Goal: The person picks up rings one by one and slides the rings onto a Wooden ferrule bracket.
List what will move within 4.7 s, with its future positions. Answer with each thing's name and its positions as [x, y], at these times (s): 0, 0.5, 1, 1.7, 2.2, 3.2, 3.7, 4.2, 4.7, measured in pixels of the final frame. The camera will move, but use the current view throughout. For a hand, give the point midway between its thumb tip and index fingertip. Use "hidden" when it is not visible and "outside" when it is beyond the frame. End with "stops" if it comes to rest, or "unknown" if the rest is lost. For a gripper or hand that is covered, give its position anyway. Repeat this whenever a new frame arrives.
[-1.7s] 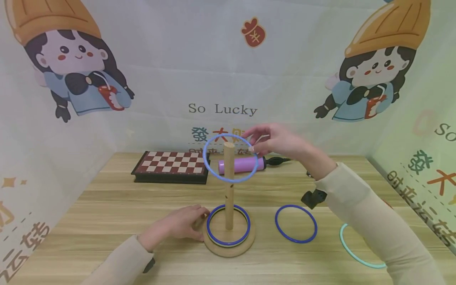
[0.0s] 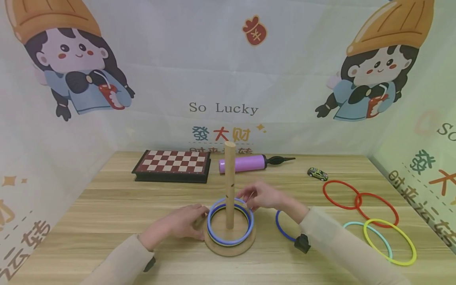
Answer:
dark blue plastic ring: [296, 224] [296, 224] [296, 224] [296, 224] [296, 224] [297, 223] [294, 222] [294, 222] [293, 211]
right hand: [237, 198] [236, 201] [236, 203] [242, 196] [265, 192] [292, 200] [291, 203] [291, 202] [293, 193]

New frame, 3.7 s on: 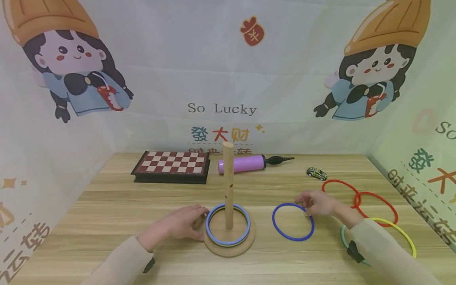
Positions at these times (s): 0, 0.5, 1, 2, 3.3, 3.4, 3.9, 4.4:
dark blue plastic ring: [294, 222] [293, 222] [292, 211] [279, 187] [243, 141] [237, 145] [227, 168] [226, 192]
right hand: [290, 203] [290, 202] [292, 193] [280, 171] [254, 134] [249, 136] [239, 156] [238, 176]

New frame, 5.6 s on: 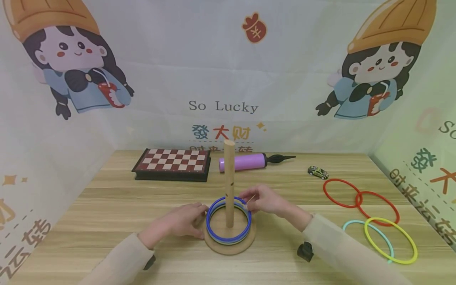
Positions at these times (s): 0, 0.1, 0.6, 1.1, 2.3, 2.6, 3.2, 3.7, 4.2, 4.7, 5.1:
right hand: [238, 199] [238, 199] [237, 202] [235, 204] [244, 194] [265, 191] [314, 193] [353, 203] [364, 209] stops

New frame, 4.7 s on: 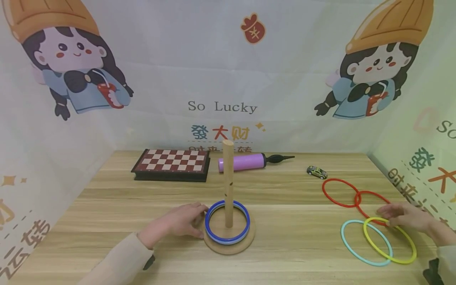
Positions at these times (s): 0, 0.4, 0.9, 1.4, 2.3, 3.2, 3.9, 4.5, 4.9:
yellow plastic ring: [390, 240] [387, 241] [379, 237] [371, 232] [317, 212] [289, 177] [272, 145] [231, 138] [223, 155]

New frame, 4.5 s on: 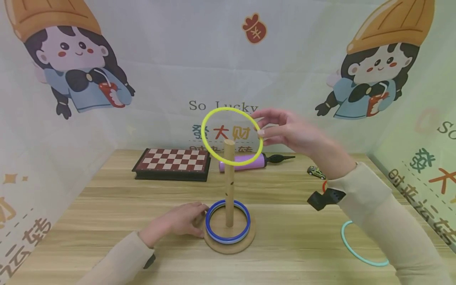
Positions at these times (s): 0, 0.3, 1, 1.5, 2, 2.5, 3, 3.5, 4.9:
yellow plastic ring: [232, 137] [225, 154] [229, 191] [227, 212] [228, 216] stops
right hand: [247, 129] [240, 143] [239, 175] [237, 192] [236, 197] [237, 199] [238, 199] [258, 197] [334, 211]

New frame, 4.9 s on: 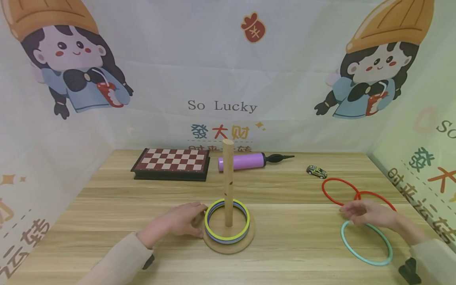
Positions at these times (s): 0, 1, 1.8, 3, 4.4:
turquoise plastic ring: [367, 242] [360, 246] [327, 231] [290, 179] [230, 147]
right hand: [333, 211] [337, 216] [322, 207] [294, 166] [245, 138]

